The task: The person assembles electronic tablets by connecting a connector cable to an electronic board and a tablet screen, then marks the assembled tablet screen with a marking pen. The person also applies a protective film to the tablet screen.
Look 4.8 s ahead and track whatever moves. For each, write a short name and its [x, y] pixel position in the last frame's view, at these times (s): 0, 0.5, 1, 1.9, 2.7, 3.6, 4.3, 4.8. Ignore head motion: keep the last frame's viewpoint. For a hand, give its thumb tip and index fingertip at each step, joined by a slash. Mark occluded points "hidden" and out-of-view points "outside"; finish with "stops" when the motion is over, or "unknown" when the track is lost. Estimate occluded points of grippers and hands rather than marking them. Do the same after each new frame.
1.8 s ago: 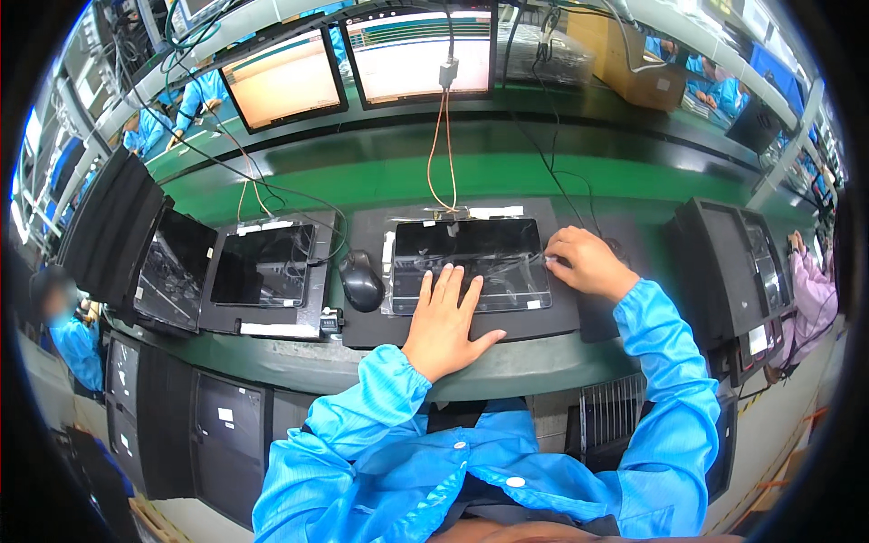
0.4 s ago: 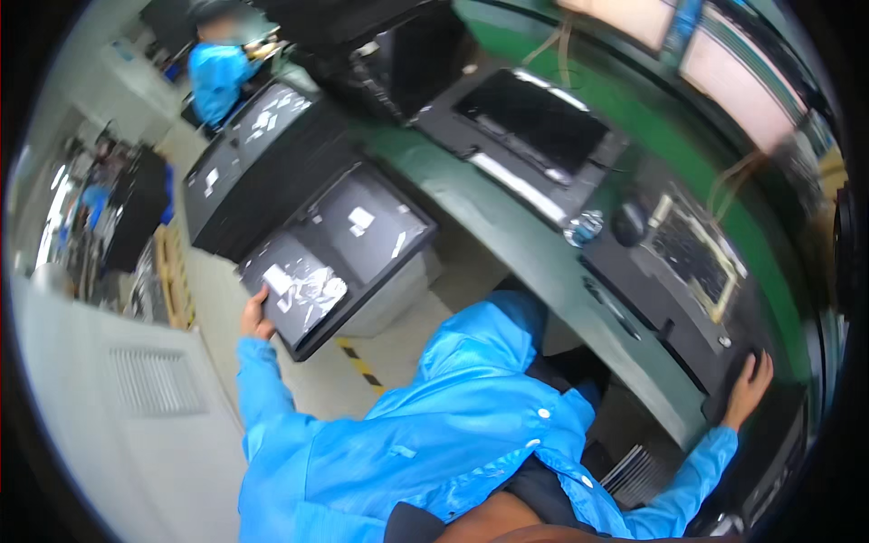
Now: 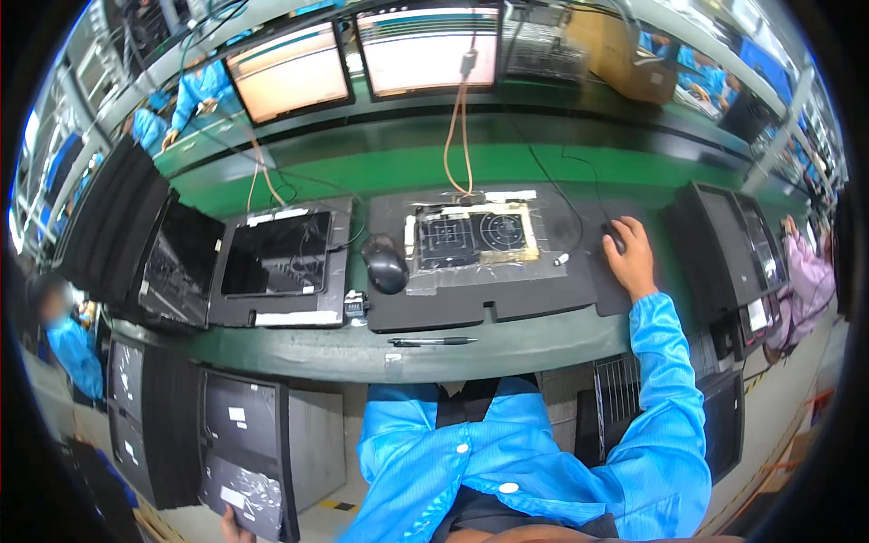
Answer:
black tablet with protective film: hidden hidden [663, 463] [595, 354] [355, 297] [479, 240] [490, 246] [489, 250]
black cable with white connector: [562, 258] [562, 258] [562, 258] [562, 258] [458, 306] [572, 241] stops
left hand: [228, 508]/[233, 501] [222, 475]/[206, 471] [323, 356]/[325, 337] [555, 445]/[570, 393] [327, 343]/[338, 322] [503, 295]/[517, 308] [449, 309]/[424, 237] [444, 307]/[424, 249]
right hand: [609, 243]/[617, 227] [620, 249]/[629, 230] [698, 457]/[713, 443] [649, 329]/[646, 339] [460, 320]/[456, 299] [567, 255]/[549, 243] [547, 294]/[561, 254] [555, 291]/[556, 265]

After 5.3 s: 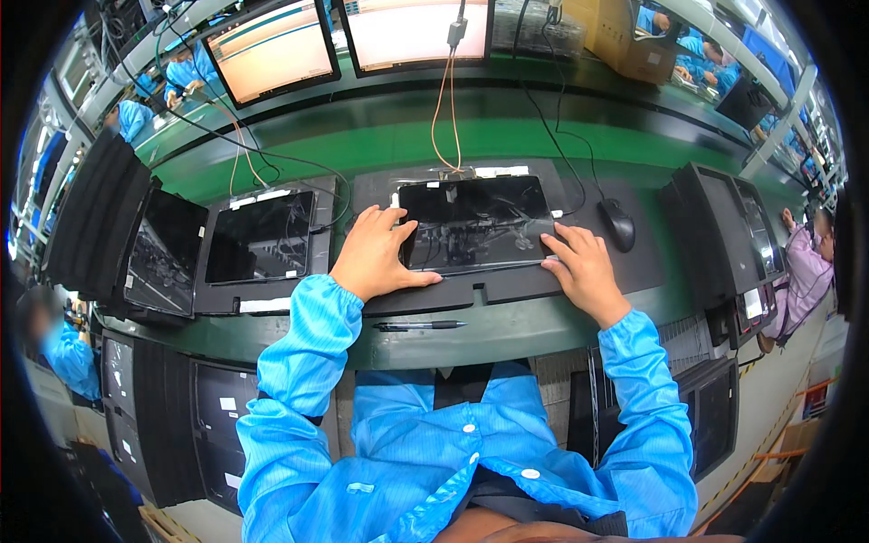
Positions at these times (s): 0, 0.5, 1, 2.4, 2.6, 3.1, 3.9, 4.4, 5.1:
black marking pen: [420, 324] [420, 324] hidden [249, 427] [253, 400] [257, 444] [272, 423] [704, 311] [499, 345]
left hand: [433, 282]/[409, 227] [440, 283]/[414, 226] [439, 275]/[411, 223] [242, 486]/[230, 484] [242, 488]/[231, 484] [240, 489]/[230, 484] [234, 490]/[224, 487] [258, 435]/[303, 420] [494, 372]/[500, 374]
right hand: [548, 269]/[549, 241] [528, 219]/[529, 199] [503, 180]/[499, 171] [249, 433]/[247, 427] [247, 406]/[249, 404] [253, 453]/[253, 452] [260, 444]/[252, 428] [682, 323]/[698, 300] [657, 303]/[677, 260]

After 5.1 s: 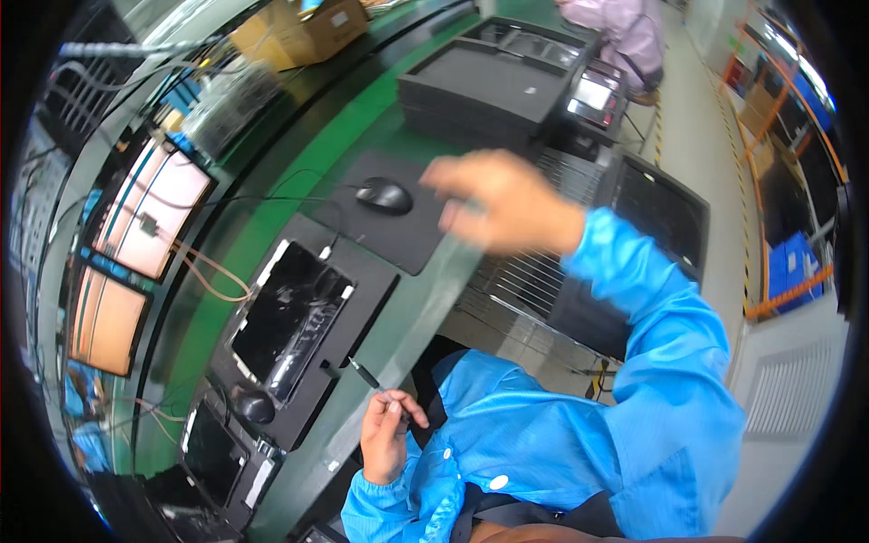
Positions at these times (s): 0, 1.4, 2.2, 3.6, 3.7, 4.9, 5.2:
black tablet with protective film: [532, 45] [552, 70] [483, 84] [494, 91] stops
black foam tray: [500, 68] [395, 186] [274, 518] outside outside outside outside
black marking pen: [377, 386] hidden hidden outside outside [325, 422] [325, 422]
black cable with connector: hidden hidden hidden hidden hidden [232, 407] [206, 412]
left hand: [394, 406]/[404, 401] [343, 287]/[314, 263] outside outside outside [254, 458]/[224, 458] [233, 471]/[207, 455]
right hand: [455, 230]/[433, 180] [570, 58]/[560, 46] [457, 91]/[453, 87] outside outside [241, 415]/[233, 399] [213, 424]/[206, 411]

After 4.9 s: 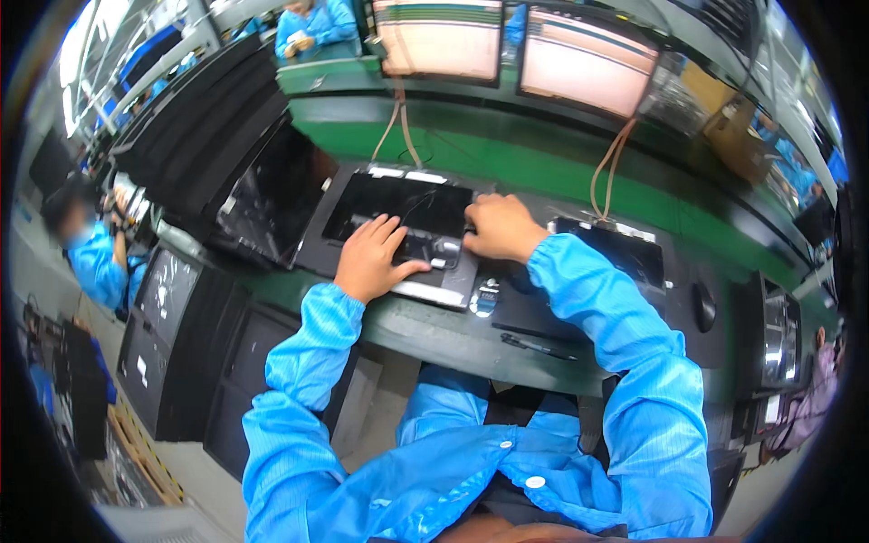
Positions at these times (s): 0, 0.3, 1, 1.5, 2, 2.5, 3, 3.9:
black tablet with protective film: [401, 217] [399, 210] [275, 371] [281, 362] [274, 356] stops
black tablet with protective film: [774, 339] [774, 339] [774, 339] [774, 339] [774, 339] [774, 339] [774, 339] [793, 303]
black cable with connector: [470, 228] [472, 207] [464, 227] stops
left hand: [425, 271]/[403, 233] [390, 247]/[401, 213] [241, 382]/[248, 373] [252, 372]/[242, 368] [308, 365]/[297, 350] [525, 391]/[538, 388] [567, 397]/[574, 393] [569, 393]/[578, 377]
right hand: [469, 242]/[477, 226] [464, 220]/[470, 205] [512, 262]/[518, 231] [501, 269]/[510, 237] [503, 268]/[520, 233] [706, 464]/[718, 458] [746, 450]/[752, 448] [812, 288]/[816, 285]

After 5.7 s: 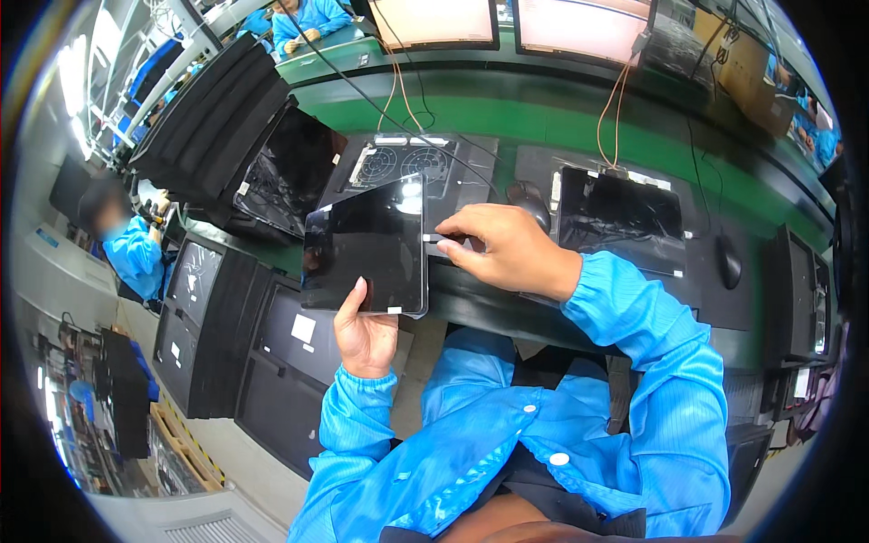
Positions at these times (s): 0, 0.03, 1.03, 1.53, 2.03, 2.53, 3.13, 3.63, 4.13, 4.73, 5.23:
black tablet with protective film: [365, 250] [365, 250] [401, 180] [420, 183] [405, 181] stops
black marking pen: [547, 304] [547, 304] [547, 304] [547, 304] [553, 300] [353, 351] [356, 335] [379, 393] [414, 409] [557, 291] hidden
black cable with connector: [437, 239] [438, 239] hidden hidden hidden hidden hidden hidden [485, 186] stops
left hand: [358, 284]/[366, 264] [358, 285]/[367, 265] [412, 193]/[433, 202] [398, 216]/[363, 176] [286, 349]/[272, 335] [303, 362]/[292, 347] [303, 362]/[291, 345] [219, 228]/[228, 215] [361, 188]/[367, 182] [546, 305]/[552, 297] [635, 294]/[637, 248]
right hand: [446, 254]/[445, 235] [446, 255]/[446, 236] [453, 228]/[466, 181] [462, 237]/[469, 186] [567, 320]/[567, 306] [330, 362]/[327, 355] [327, 339]/[322, 336] [355, 415]/[350, 379] [395, 421]/[398, 384] [537, 321]/[555, 297] [694, 262]/[694, 240]

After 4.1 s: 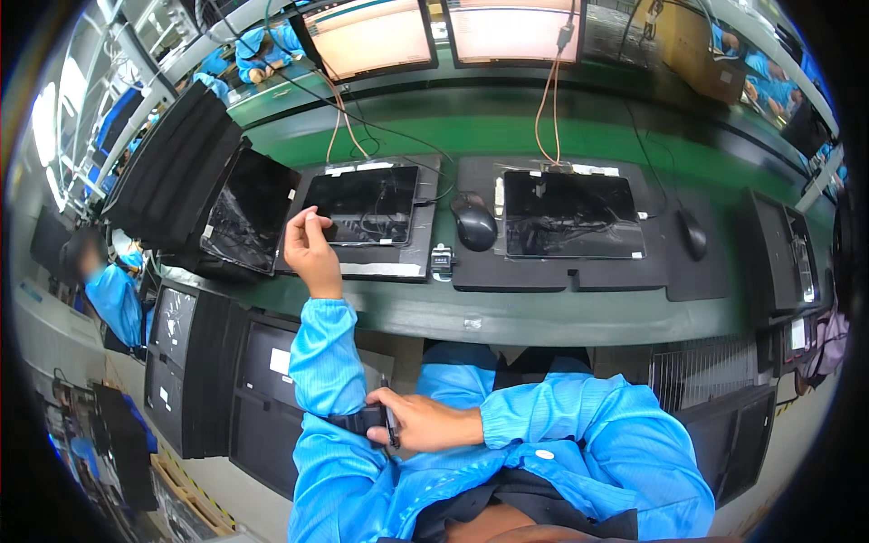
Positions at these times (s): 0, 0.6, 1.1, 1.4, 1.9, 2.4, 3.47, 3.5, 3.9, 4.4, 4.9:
black tablet with protective film: [572, 214] [572, 214] [572, 214] [561, 213] [539, 234] [278, 454] hidden hidden hidden hidden hidden
black tablet with protective film: hidden hidden hidden hidden hidden hidden [784, 414] [784, 414] [776, 416] [766, 418] [777, 413]
black marking pen: [391, 425] [511, 290] hidden hidden hidden [485, 303] stops
left hand: [310, 220]/[315, 214] [499, 305]/[503, 296] [591, 280]/[586, 235] [598, 269]/[582, 218] [495, 277]/[495, 246] [256, 470]/[260, 463] [557, 351]/[564, 346] [558, 353]/[565, 348] [553, 350]/[557, 345] [550, 337]/[554, 335] [551, 338]/[555, 336]
right hand: [373, 437]/[371, 402] [495, 323]/[508, 296] [650, 238]/[646, 216] [633, 221]/[632, 213] [675, 200]/[674, 168] [686, 210]/[690, 195] [742, 237]/[752, 220] [758, 240]/[767, 225] [788, 265]/[797, 273] [721, 473]/[752, 441] [767, 438]/[770, 436]

